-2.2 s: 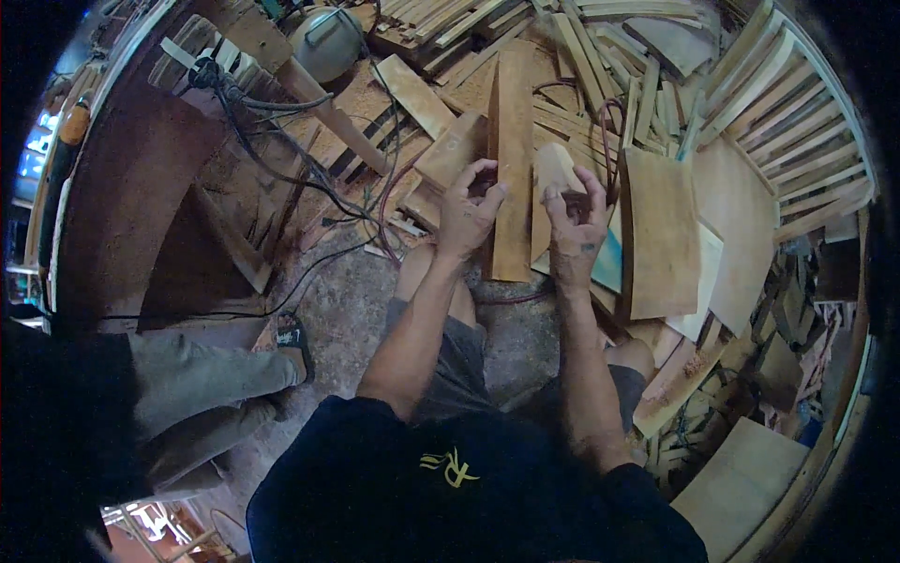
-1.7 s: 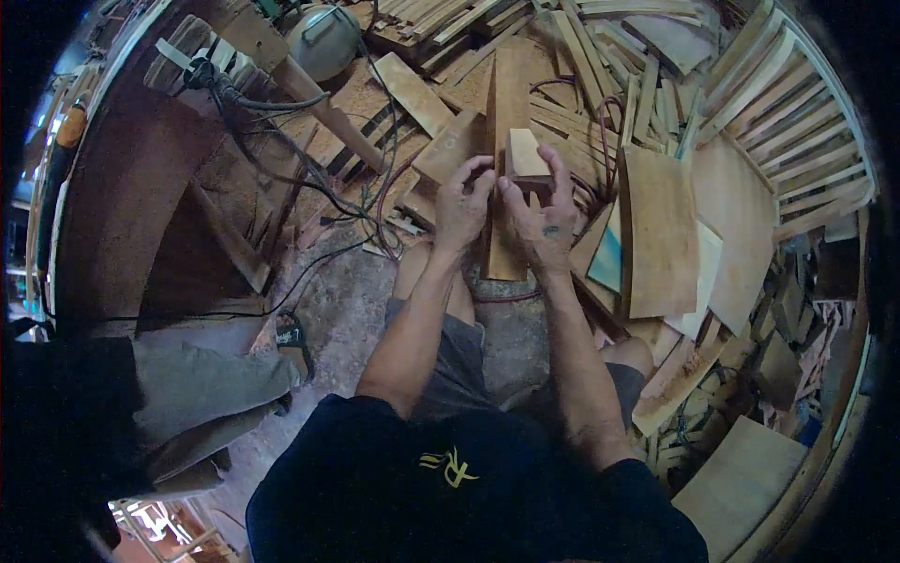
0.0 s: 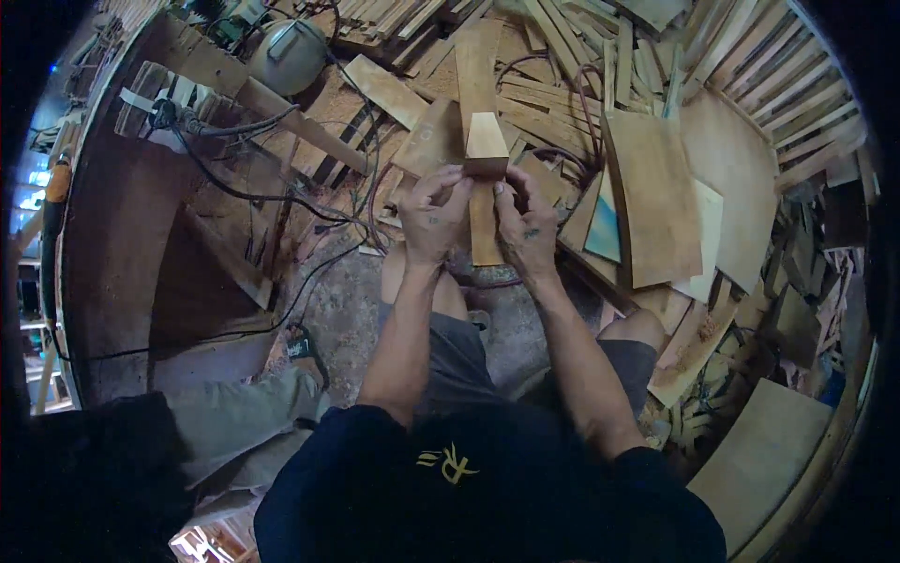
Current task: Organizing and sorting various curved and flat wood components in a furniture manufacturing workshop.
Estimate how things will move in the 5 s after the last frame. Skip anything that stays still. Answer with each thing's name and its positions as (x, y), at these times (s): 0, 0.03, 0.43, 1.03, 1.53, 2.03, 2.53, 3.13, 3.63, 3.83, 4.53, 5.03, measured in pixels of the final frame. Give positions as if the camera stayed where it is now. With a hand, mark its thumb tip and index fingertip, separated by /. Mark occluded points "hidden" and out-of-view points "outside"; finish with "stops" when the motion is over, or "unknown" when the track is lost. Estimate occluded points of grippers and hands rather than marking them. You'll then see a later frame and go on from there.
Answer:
small tapered wood block: (487, 145) (487, 145) (484, 146) (487, 144) (490, 145) (488, 145) (488, 146) (488, 146) (489, 145) (490, 145) (486, 143) (524, 150)
right hand: (504, 187)/(505, 170) (504, 186)/(506, 170) (503, 190)/(507, 171) (505, 188)/(510, 171) (505, 188)/(509, 172) (504, 187)/(508, 169) (506, 187)/(508, 170) (505, 187)/(512, 167) (506, 187)/(510, 171) (505, 186)/(509, 170) (477, 177)/(514, 132) (541, 157)/(543, 141)

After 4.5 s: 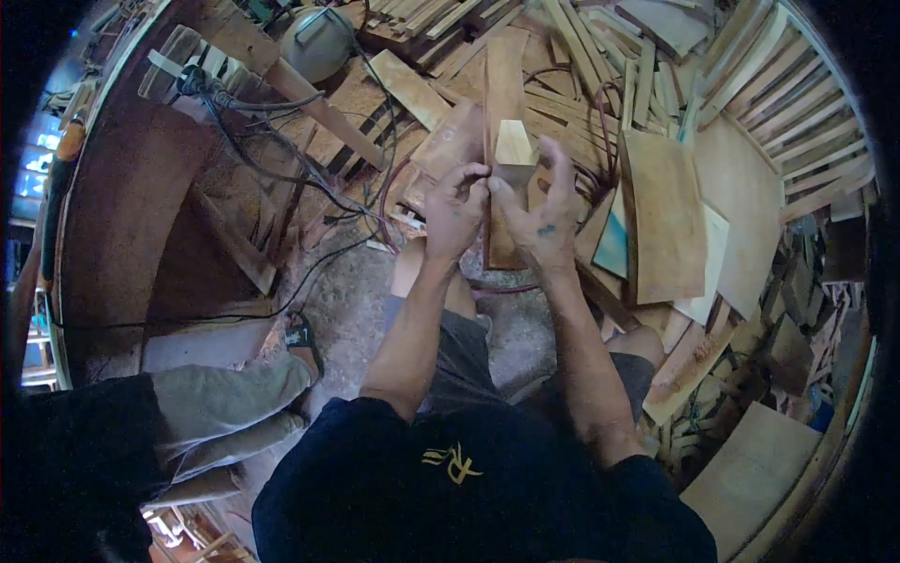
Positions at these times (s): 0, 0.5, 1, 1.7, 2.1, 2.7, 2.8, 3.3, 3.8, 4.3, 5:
small tapered wood block: (515, 149) (548, 160) (556, 209) (603, 236) (598, 266) (582, 278) (582, 278) (583, 278) (601, 286) (591, 306) (649, 225)
wide curved orange-brown wood slab: (505, 151) (504, 149) (501, 143) (547, 174) (540, 201) (533, 212) (533, 211) (539, 210) (552, 207) (589, 201) (609, 202)
left hand: (484, 184)/(485, 170) (480, 173)/(493, 185) (474, 185)/(503, 191) (522, 199)/(523, 214) (514, 228)/(510, 231) (496, 234)/(485, 234) (494, 232)/(487, 235) (513, 246)/(503, 239) (532, 252)/(518, 227) (585, 283)/(562, 220) (624, 302)/(590, 220)
right hand: (502, 181)/(543, 141) (564, 168)/(566, 153) (568, 203)/(555, 194) (610, 227)/(601, 224) (614, 259)/(604, 249) (593, 275)/(587, 271) (591, 273)/(583, 269) (595, 272)/(582, 264) (615, 280)/(600, 267) (599, 297)/(585, 299) (647, 247)/(662, 227)

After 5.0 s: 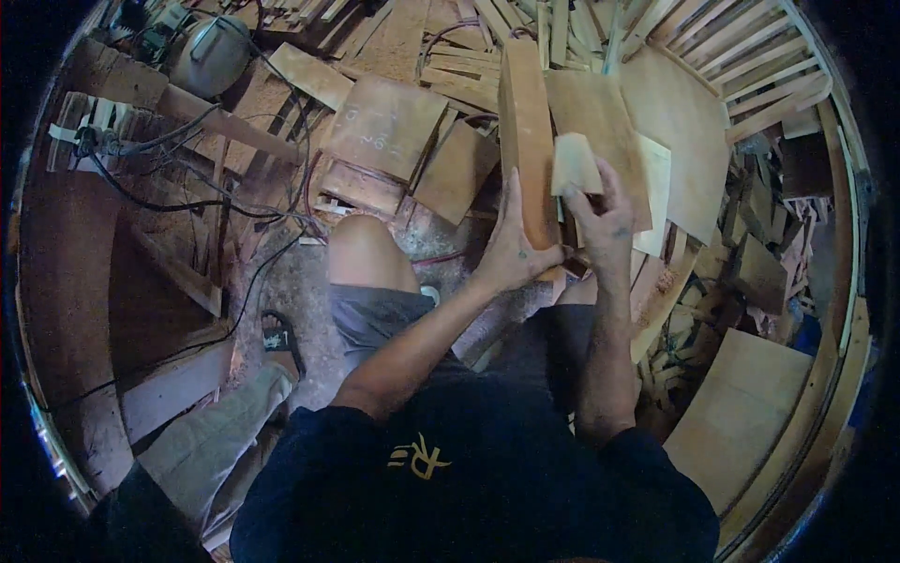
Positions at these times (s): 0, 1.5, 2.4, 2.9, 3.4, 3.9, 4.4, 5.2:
small tapered wood block: (574, 165) (519, 145) (519, 145) (519, 145) (519, 145) (516, 146) (517, 146) (550, 160)
wide curved orange-brown wood slab: (526, 148) (513, 154) (513, 155) (513, 154) (513, 153) (512, 150) stops
left hand: (563, 250)/(508, 171) (539, 234)/(499, 166) (536, 232)/(495, 175) (536, 232)/(501, 177) (534, 232)/(503, 181) (531, 232)/(501, 182) (535, 233)/(505, 183) (530, 201)/(496, 151)
right hand: (575, 188)/(590, 164) (536, 198)/(541, 177) (539, 196)/(545, 173) (536, 196)/(541, 173) (536, 196)/(539, 174) (533, 197)/(538, 176) (535, 196)/(536, 177) (548, 170)/(560, 152)

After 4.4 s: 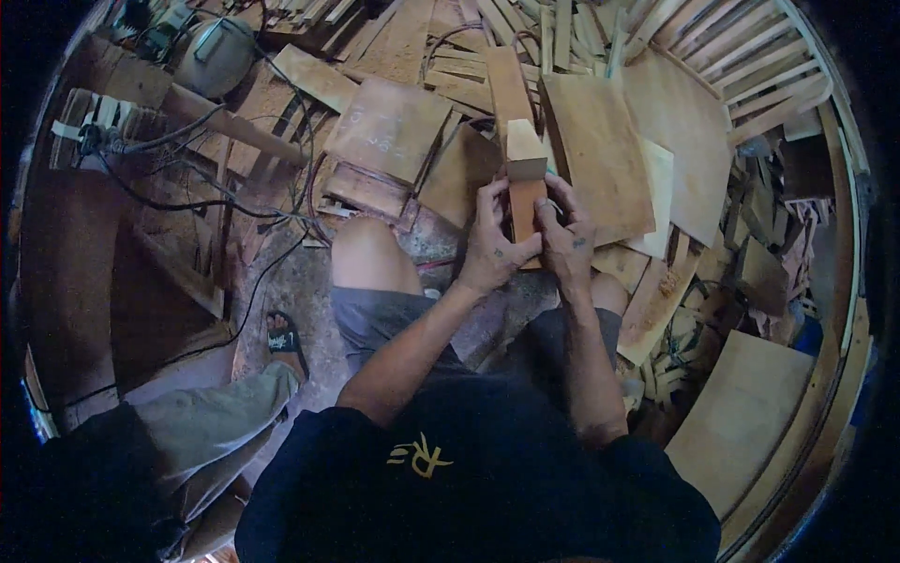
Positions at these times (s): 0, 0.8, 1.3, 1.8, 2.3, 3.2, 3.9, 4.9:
small tapered wood block: (525, 149) (558, 163) (537, 217) (549, 234) (627, 321) hidden hidden hidden
wide curved orange-brown wood slab: (519, 155) (517, 154) (480, 168) (498, 179) (629, 262) hidden hidden hidden
left hand: (542, 236)/(513, 186) (538, 203)/(504, 153) (473, 159)/(470, 147) (459, 197)/(450, 168) (496, 323)/(468, 195) unknown
right hand: (542, 199)/(544, 180) (555, 173)/(567, 155) (552, 212)/(539, 213) (571, 234)/(549, 231) (633, 318)/(590, 299) unknown

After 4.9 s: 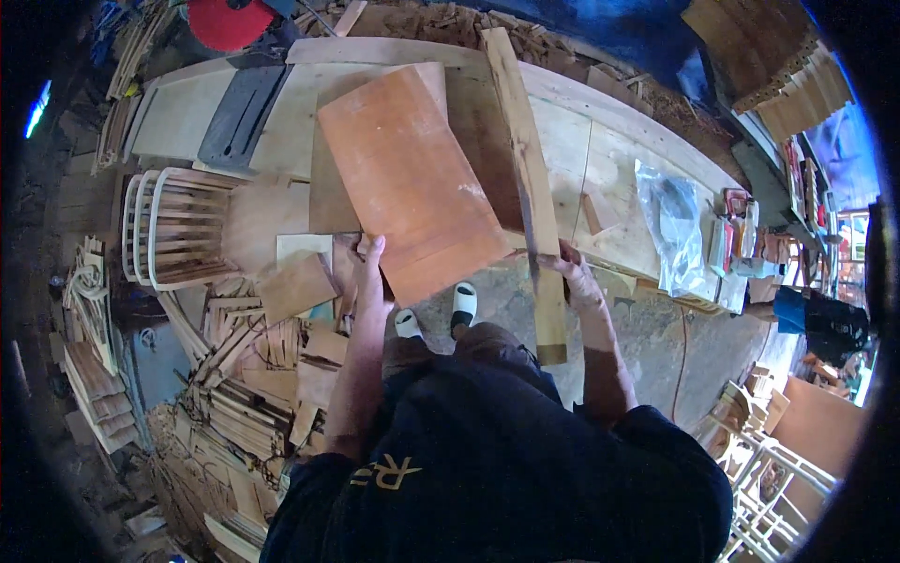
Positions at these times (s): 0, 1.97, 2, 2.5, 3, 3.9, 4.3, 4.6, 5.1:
small tapered wood block: (596, 213) (603, 298) (601, 306) (572, 368) (573, 354) (577, 182) (424, 230) (420, 326) (472, 345)
long curved wood beam: (532, 190) (534, 195) (534, 195) (543, 200) (536, 207) (434, 258) (242, 370) (268, 369) (284, 382)
left hand: (380, 238)/(364, 233) (449, 297)/(455, 302) (457, 295)/(464, 299) (532, 251)/(533, 244) (513, 243)/(513, 237) (539, 278)/(514, 225) (365, 290)/(345, 276) (326, 319)/(335, 313) (293, 376)/(298, 371)
right hand: (545, 261)/(540, 241) (588, 297)/(586, 291) (587, 310)/(584, 303) (576, 362)/(564, 346) (568, 342)/(550, 332) (597, 174)/(561, 163) (424, 209)/(398, 206) (414, 310)/(408, 299) (466, 343)/(467, 326)

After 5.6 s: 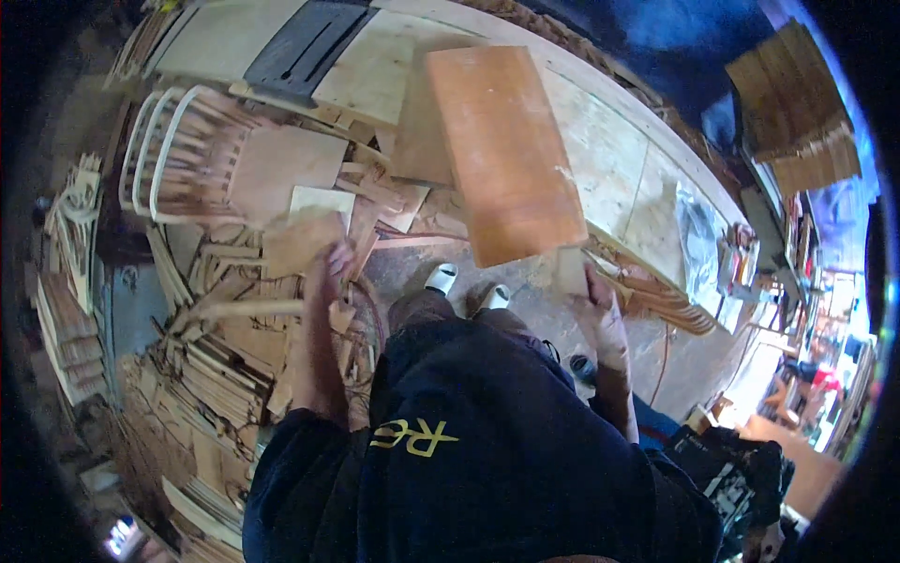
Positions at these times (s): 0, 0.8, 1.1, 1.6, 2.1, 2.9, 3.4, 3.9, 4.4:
small tapered wood block: (571, 272) (587, 217) (578, 232) (579, 236) (580, 240) (517, 232) (575, 278) (691, 365) (694, 441)
wide curved orange-brown wood slab: (506, 152) (503, 154) (506, 161) (526, 151) (493, 174) (505, 174) (500, 200) (658, 228) (722, 304)
left hand: (327, 250)/(336, 245) (491, 229)/(492, 204) (525, 243)/(514, 216) (554, 236)/(548, 206) (473, 207)/(469, 196) (455, 201)/(482, 204) (442, 219)/(453, 206) (596, 261)/(601, 225) (665, 283)/(678, 270)
right hand: (566, 299)/(569, 268) (592, 227)/(588, 221) (588, 236)/(581, 231) (587, 238)/(583, 234) (597, 251)/(580, 236) (508, 249)/(540, 218) (564, 290)/(581, 269) (693, 377)/(689, 346) (692, 453)/(696, 428)

